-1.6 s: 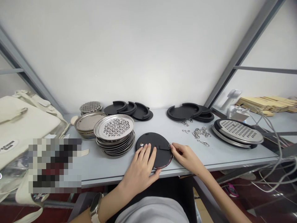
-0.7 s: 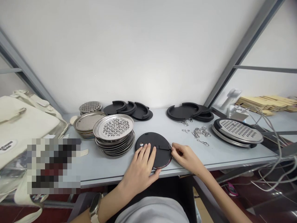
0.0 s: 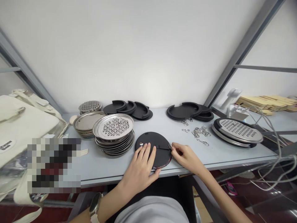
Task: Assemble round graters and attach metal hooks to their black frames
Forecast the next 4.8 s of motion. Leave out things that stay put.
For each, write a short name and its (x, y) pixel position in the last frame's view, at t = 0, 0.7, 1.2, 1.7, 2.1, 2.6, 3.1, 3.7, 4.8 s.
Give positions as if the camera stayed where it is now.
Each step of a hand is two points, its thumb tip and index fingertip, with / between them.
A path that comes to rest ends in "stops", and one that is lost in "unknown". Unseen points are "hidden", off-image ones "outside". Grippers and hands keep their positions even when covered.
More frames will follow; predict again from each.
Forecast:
small metal hook: (171, 146) (171, 147) (170, 146) (170, 146) (171, 147) (171, 147) (172, 152) (169, 147) (168, 148)
right hand: (171, 149)/(179, 155) (173, 150)/(180, 155) (171, 149)/(179, 155) (171, 149)/(178, 155) (171, 149)/(179, 156) (171, 150)/(178, 156) (171, 152)/(180, 160) (170, 147)/(177, 155) (170, 148)/(172, 156)

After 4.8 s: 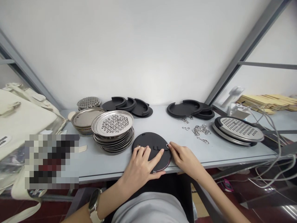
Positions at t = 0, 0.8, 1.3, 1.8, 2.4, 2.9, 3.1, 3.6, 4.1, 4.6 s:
right hand: (170, 146)/(172, 154) (171, 147)/(172, 155) (170, 148)/(174, 156) (171, 149)/(176, 157) (170, 151)/(177, 158) (169, 145)/(175, 153) stops

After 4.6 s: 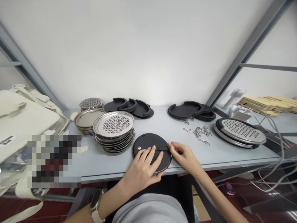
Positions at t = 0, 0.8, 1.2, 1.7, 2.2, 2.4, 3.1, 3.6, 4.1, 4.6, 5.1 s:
right hand: (168, 145)/(178, 154) (169, 145)/(176, 154) (169, 145)/(177, 154) (169, 144)/(175, 153) (169, 145)/(172, 153) (169, 145)/(173, 153) (169, 145)/(174, 154) (169, 145)/(176, 155) (170, 146)/(175, 155) (170, 146)/(171, 153) (170, 147)/(175, 156)

